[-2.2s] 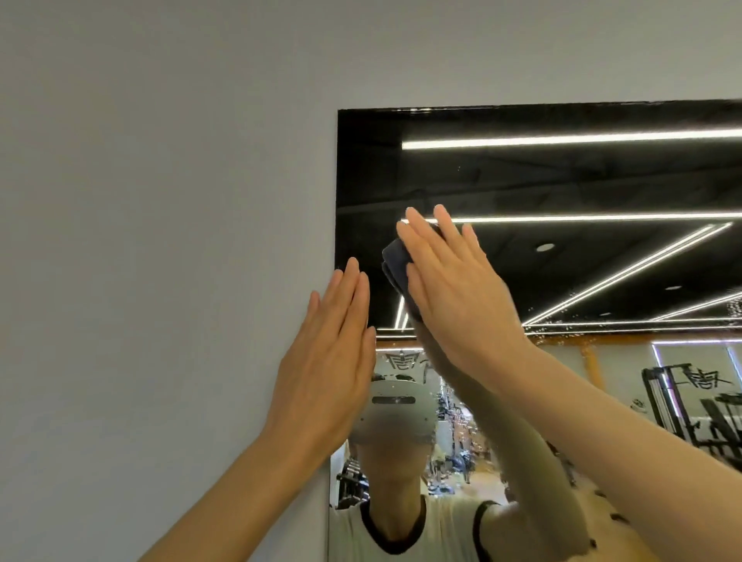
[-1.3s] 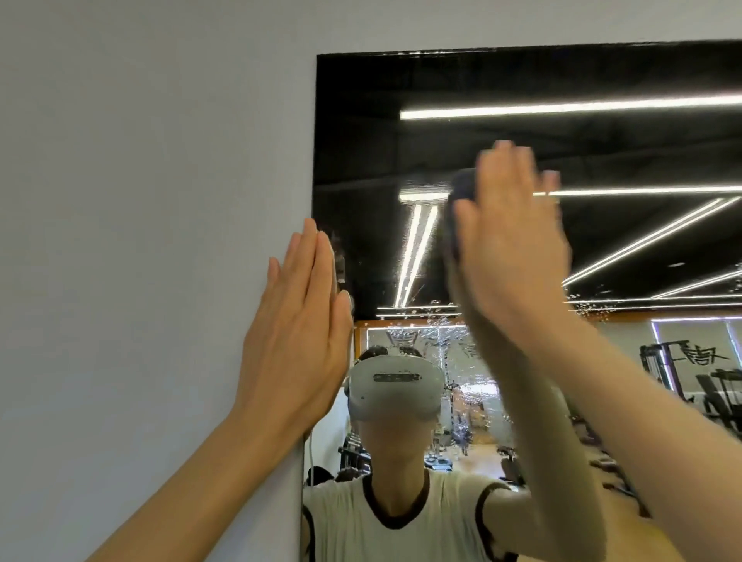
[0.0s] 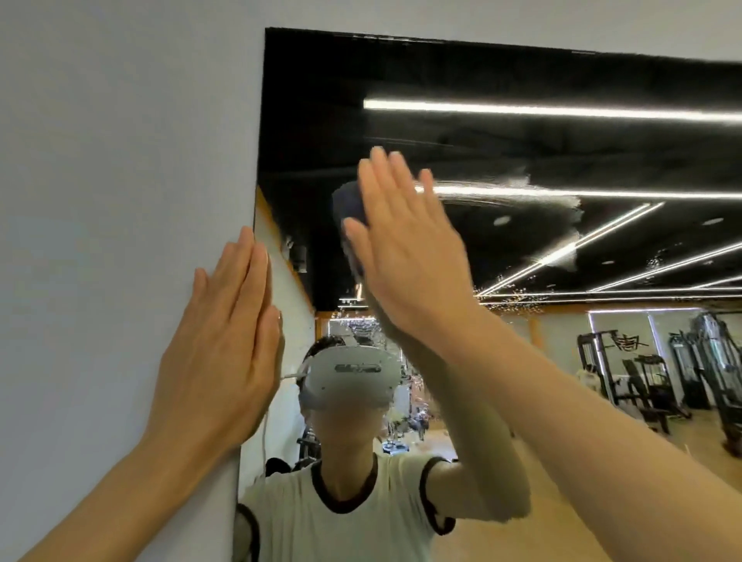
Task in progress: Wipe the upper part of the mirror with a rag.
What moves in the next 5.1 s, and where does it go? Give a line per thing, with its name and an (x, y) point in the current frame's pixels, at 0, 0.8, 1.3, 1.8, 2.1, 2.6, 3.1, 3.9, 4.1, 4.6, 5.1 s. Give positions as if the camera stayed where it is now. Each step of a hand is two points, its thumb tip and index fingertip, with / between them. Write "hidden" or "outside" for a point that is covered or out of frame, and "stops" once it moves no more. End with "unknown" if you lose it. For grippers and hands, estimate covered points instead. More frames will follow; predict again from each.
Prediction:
dark blue rag: (356, 209) (313, 289) (286, 347) (263, 299) (262, 360) (336, 289) (318, 330) (578, 310) (402, 307) (356, 261) (387, 228)
left hand: (275, 301)/(259, 240) (239, 312)/(236, 248) (237, 311)/(236, 251) (231, 317)/(223, 251) (227, 319)/(220, 252) (240, 320)/(242, 255) (260, 322)/(240, 255) (355, 327)/(318, 264) (355, 331)/(320, 268) (352, 330)/(320, 267) (389, 310)/(347, 256)
right hand: (355, 212)/(373, 155) (310, 297)/(328, 234) (282, 355)/(282, 290) (258, 308)/(270, 251) (256, 368)/(269, 299) (338, 299)/(359, 234) (320, 348)/(336, 276) (586, 317)/(604, 265) (407, 323)/(409, 256) (363, 273)/(366, 219) (392, 245)/(394, 202)

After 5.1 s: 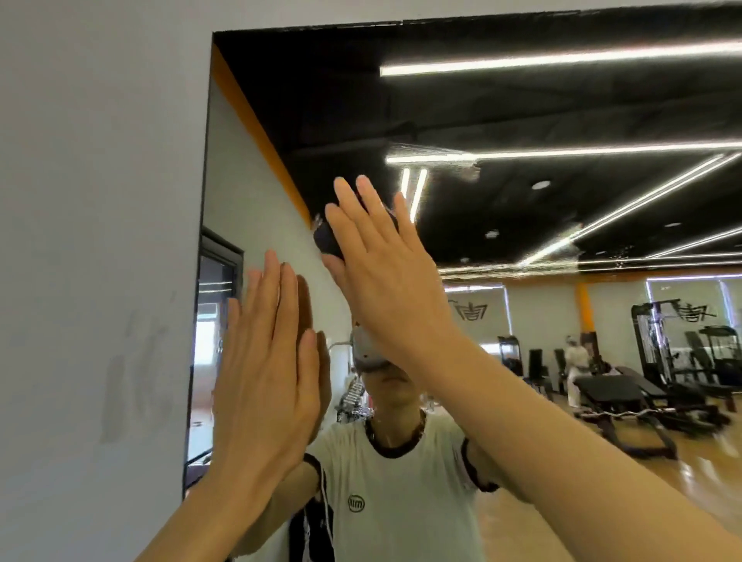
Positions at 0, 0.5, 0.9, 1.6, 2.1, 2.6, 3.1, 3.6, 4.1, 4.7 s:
dark blue rag: (329, 235) (332, 200) (411, 163) (297, 180) (248, 226) (293, 250) (323, 267) (449, 279) (489, 249) (457, 206)
left hand: (311, 323)/(283, 267) (348, 337)/(329, 273) (350, 339)/(326, 276) (346, 332)/(326, 269) (348, 399)/(297, 332) (321, 372)/(292, 308) (316, 374)/(297, 312) (449, 391)/(429, 326) (460, 392)/(444, 322) (461, 376)/(443, 316)
right hand: (331, 253)/(339, 207) (338, 221)/(337, 162) (401, 171)/(432, 111) (303, 191)/(305, 132) (248, 239)/(248, 175) (295, 266)/(308, 214) (321, 288)/(330, 227) (459, 288)/(468, 235) (487, 274)/(495, 231) (464, 220)/(470, 163)

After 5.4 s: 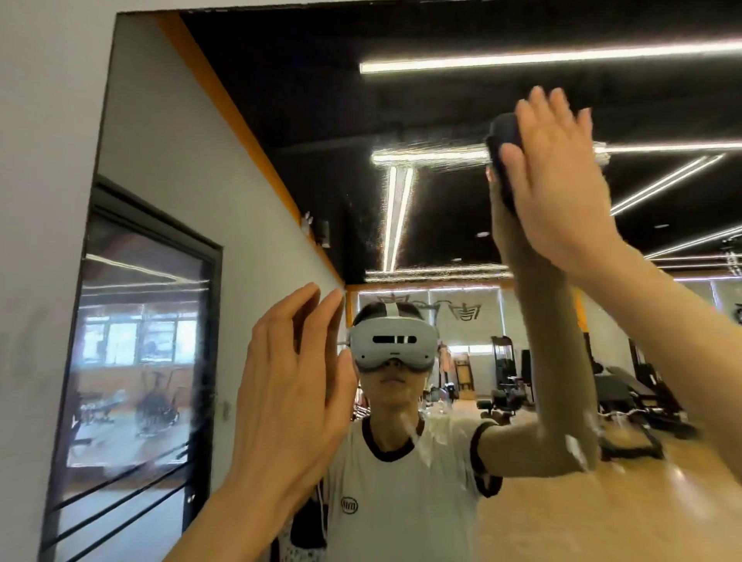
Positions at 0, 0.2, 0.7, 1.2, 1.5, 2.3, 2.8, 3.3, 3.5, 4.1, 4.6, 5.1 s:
dark blue rag: (509, 139) (454, 131) (604, 127) (616, 147) (445, 220) (552, 225) (507, 176) (496, 136) (527, 129) (693, 128) (715, 147) (633, 197)
left hand: (345, 351)/(331, 294) (365, 334)/(355, 280) (377, 331)/(372, 275) (375, 332)/(366, 279) (374, 331)/(366, 278) (460, 341)/(439, 282) (472, 341)/(460, 285) (471, 341)/(467, 281) (503, 341)/(493, 280) (552, 340)/(539, 284) (561, 340)/(541, 285) (553, 341)/(538, 285)
right hand: (511, 141)/(527, 96) (451, 143)/(470, 92) (604, 131)/(621, 97) (611, 153)/(635, 113) (450, 240)/(449, 179) (562, 238)/(566, 187) (510, 188)/(519, 136) (502, 145)/(515, 89) (541, 138)/(544, 84) (707, 127)/(724, 84) (724, 157)/(741, 110) (654, 211)/(650, 165)

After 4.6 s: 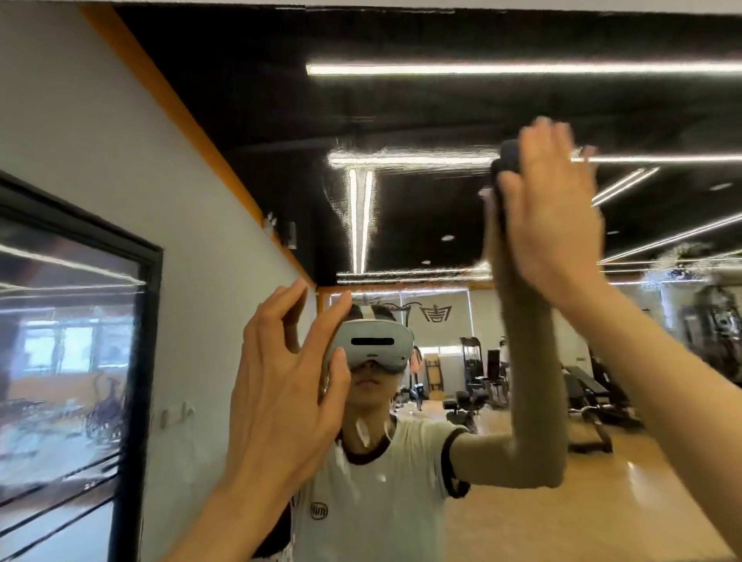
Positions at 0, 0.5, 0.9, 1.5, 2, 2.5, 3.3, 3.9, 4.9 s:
dark blue rag: (510, 162) (432, 209) (398, 242) (426, 267) (520, 305) (453, 338) (429, 207) (356, 326) (280, 254)
left hand: (340, 350)/(336, 295) (336, 351)/(334, 294) (339, 352)/(337, 295) (337, 357)/(336, 298) (338, 355)/(338, 296) (335, 357)/(336, 297) (281, 349)/(286, 293) (244, 359)/(250, 308) (184, 367)/(188, 312)
right hand: (513, 172)/(530, 128) (445, 223)/(448, 178) (406, 252)/(421, 201) (433, 276)/(431, 223) (530, 319)/(507, 265) (464, 348)/(433, 299) (434, 213)/(428, 164) (372, 338)/(342, 281) (290, 270)/(273, 216)

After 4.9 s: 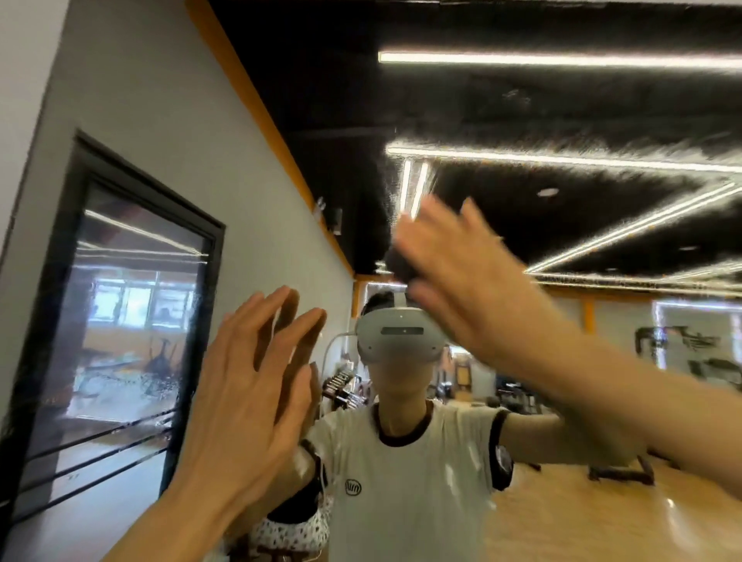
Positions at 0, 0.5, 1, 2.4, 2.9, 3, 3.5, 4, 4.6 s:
dark blue rag: (402, 262) (366, 216) (348, 194) (321, 176) (266, 230) (285, 145) (270, 161) (233, 144) (182, 138)
left hand: (306, 365)/(310, 310) (295, 363)/(303, 310) (298, 362)/(302, 309) (146, 390)/(165, 327) (137, 387)/(166, 330) (142, 392)/(166, 330) (98, 397)/(123, 335) (102, 394)/(121, 332) (93, 401)/(111, 340)
right hand: (412, 280)/(397, 222) (378, 227)/(371, 178) (364, 201)/(361, 146) (313, 183)/(316, 131) (276, 233)/(268, 187) (280, 143)/(288, 100) (259, 163)/(279, 121) (231, 154)/(238, 114) (172, 134)/(184, 92)

